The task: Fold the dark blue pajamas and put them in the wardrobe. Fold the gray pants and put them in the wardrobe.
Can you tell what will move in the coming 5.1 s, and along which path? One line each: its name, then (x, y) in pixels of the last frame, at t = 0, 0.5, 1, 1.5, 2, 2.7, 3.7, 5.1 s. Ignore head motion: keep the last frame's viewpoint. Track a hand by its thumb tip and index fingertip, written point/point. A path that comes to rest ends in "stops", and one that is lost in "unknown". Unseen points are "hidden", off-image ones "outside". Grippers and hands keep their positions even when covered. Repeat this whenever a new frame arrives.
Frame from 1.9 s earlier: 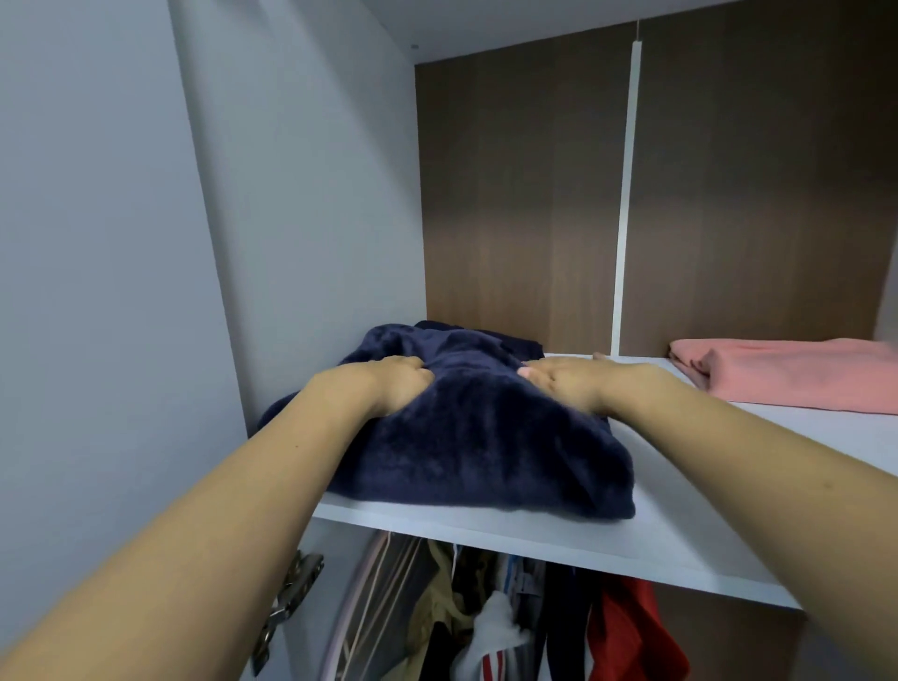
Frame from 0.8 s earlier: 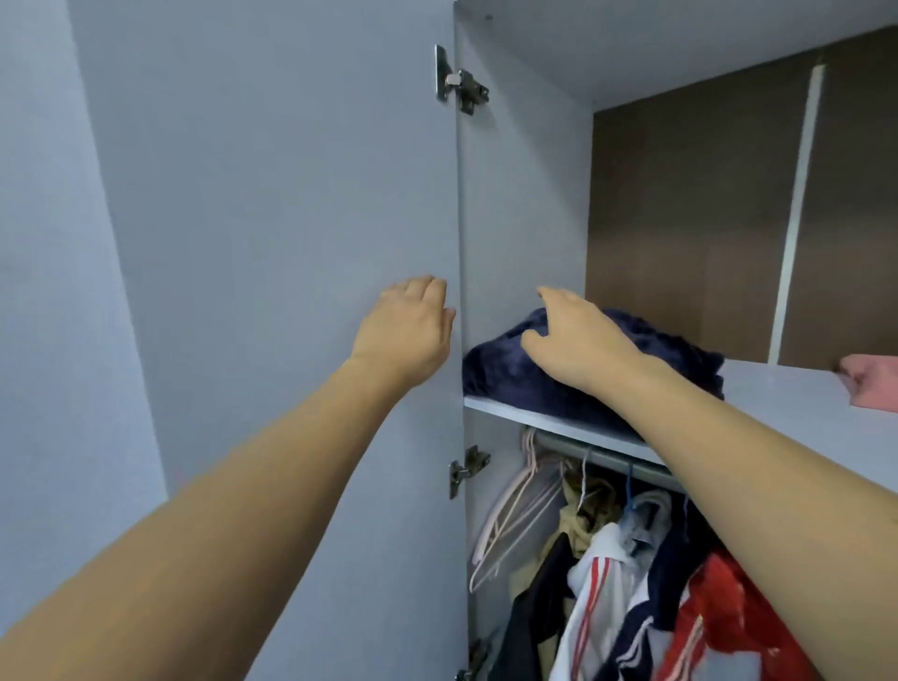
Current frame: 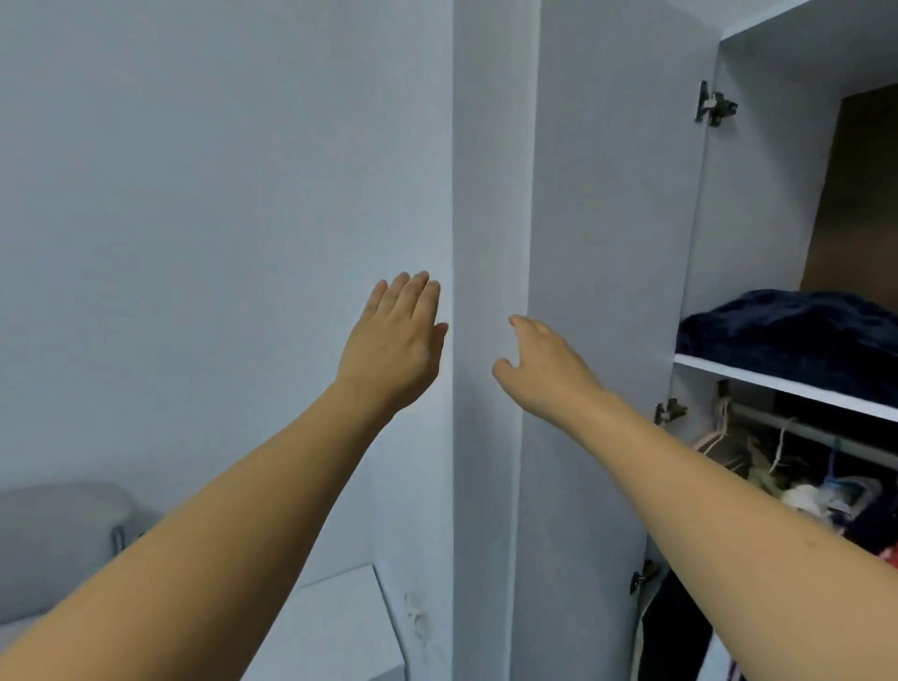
left hand: (437, 322)/(428, 281) outside unknown
right hand: (501, 357)/(512, 325) (93, 516)/(118, 433) unknown

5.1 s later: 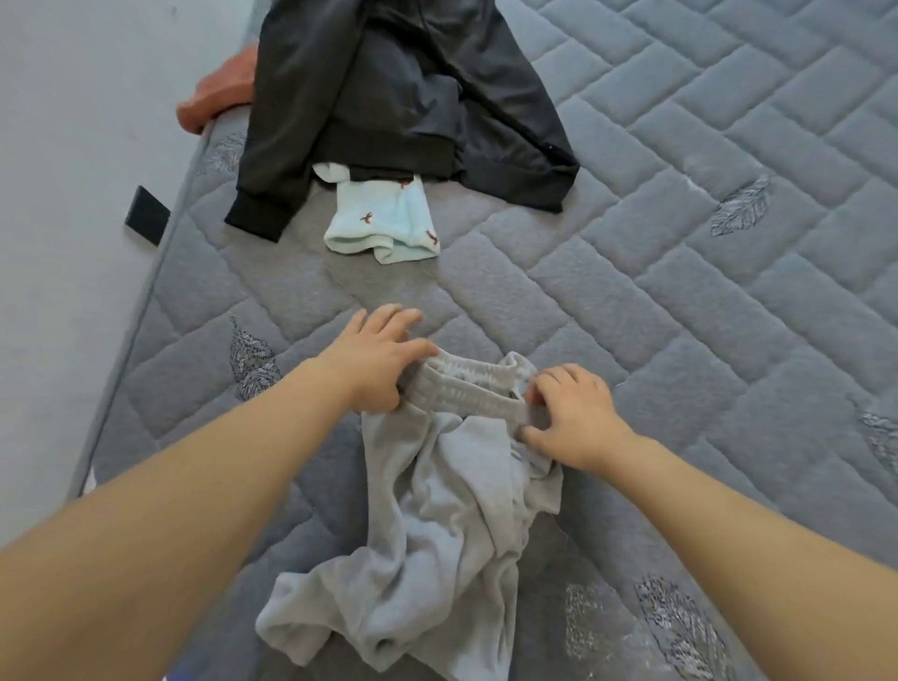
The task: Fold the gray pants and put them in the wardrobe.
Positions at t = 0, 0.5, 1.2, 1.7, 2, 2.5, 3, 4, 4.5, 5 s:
gray shorts: (442, 520) (472, 531) hidden hidden outside (774, 564) (802, 590) (887, 577) outside outside
left hand: (390, 393)/(425, 352) (288, 356)/(286, 365) unknown
right hand: (523, 425)/(530, 402) (703, 355)/(730, 328) unknown

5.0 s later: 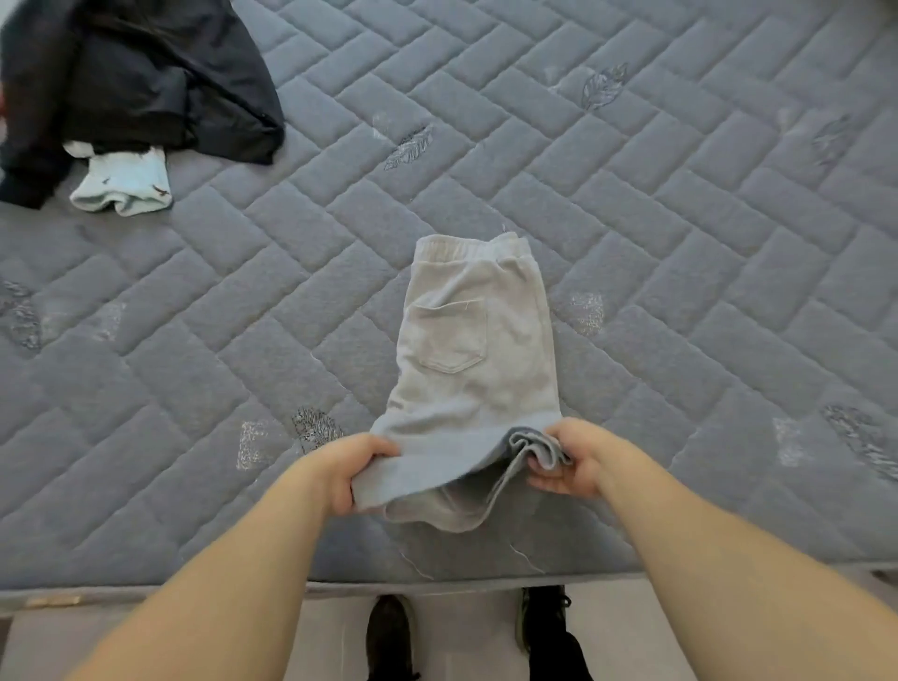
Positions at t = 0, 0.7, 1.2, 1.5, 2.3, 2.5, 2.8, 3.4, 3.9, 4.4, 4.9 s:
gray shorts: (467, 386) (472, 332) (478, 333) (574, 218) hidden hidden hidden hidden hidden hidden hidden
left hand: (403, 457)/(406, 461) (450, 281)/(440, 224) (455, 264)/(452, 257) (565, 83)/(568, 90) unknown
right hand: (541, 447)/(523, 450) (483, 286)/(498, 226) (485, 277)/(497, 254) (614, 159)/(625, 127) unknown

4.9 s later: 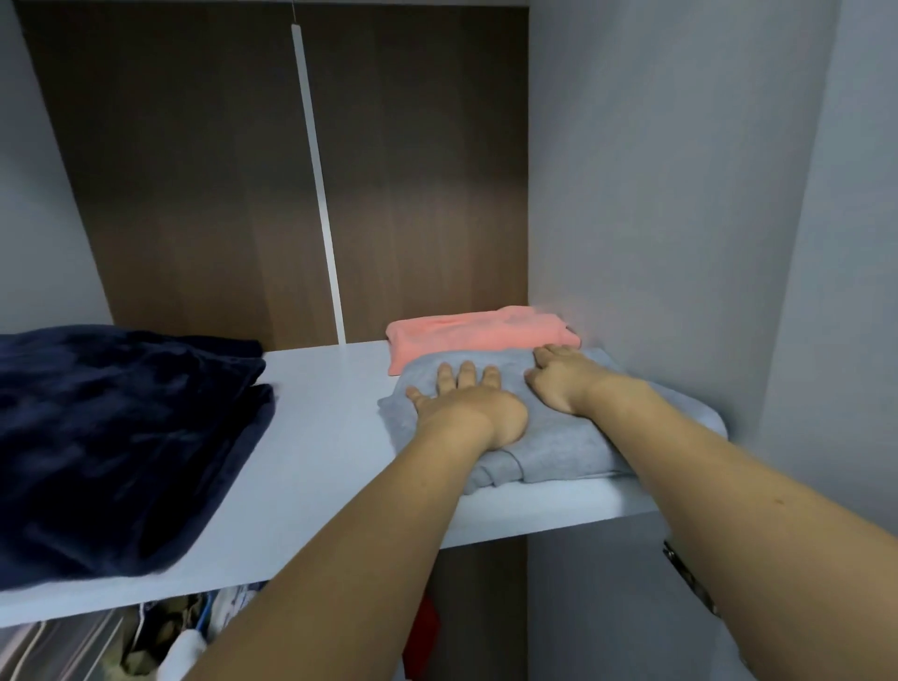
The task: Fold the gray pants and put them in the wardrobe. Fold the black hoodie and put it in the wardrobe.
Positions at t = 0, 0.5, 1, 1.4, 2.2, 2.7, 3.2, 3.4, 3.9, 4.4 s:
gray shorts: (547, 425) (557, 486) (557, 486) hidden hidden hidden hidden hidden hidden hidden
left hand: (504, 386)/(487, 361) (356, 359)/(340, 316) unknown
right hand: (531, 367)/(540, 349) (448, 361)/(455, 321) outside unknown

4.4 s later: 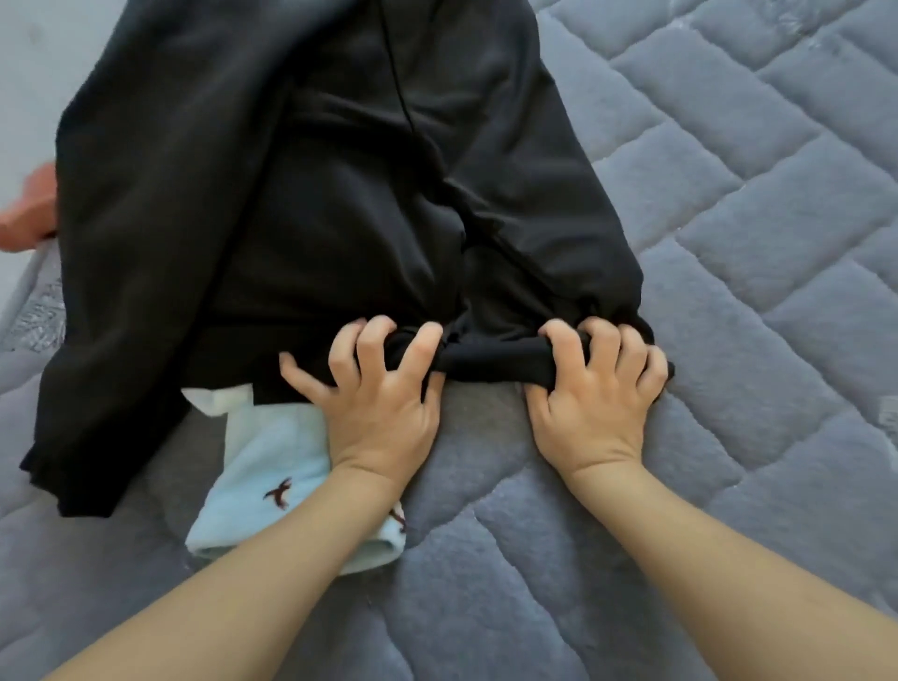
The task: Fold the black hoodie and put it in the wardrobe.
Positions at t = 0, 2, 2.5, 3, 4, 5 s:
left hand: (431, 367)/(424, 330) outside unknown
right hand: (534, 363)/(555, 331) outside unknown

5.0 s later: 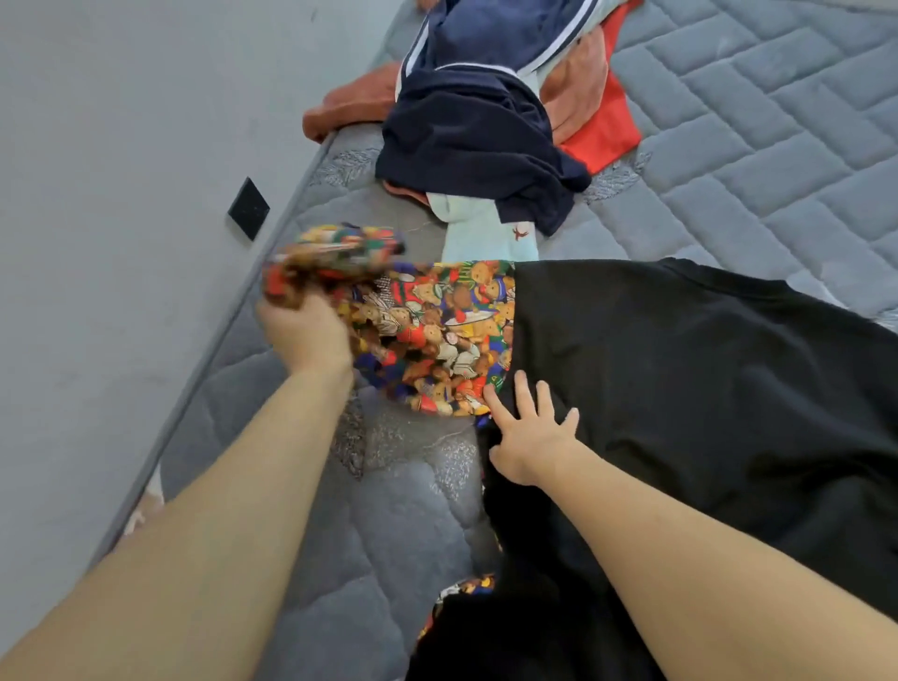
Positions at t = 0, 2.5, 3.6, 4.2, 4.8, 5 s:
black sweatshirt with patterned sleeve: (673, 449) outside (715, 422) (690, 445) (715, 533) (676, 519)
left hand: (314, 277)/(302, 273) outside (674, 297)/(646, 290) (671, 297)/(653, 295) (674, 405)/(670, 376) (600, 417)/(610, 385)
right hand: (495, 446)/(486, 385) outside (776, 305)/(778, 327) (772, 311)/(787, 317) (810, 479)/(806, 443) (679, 417)/(687, 336)

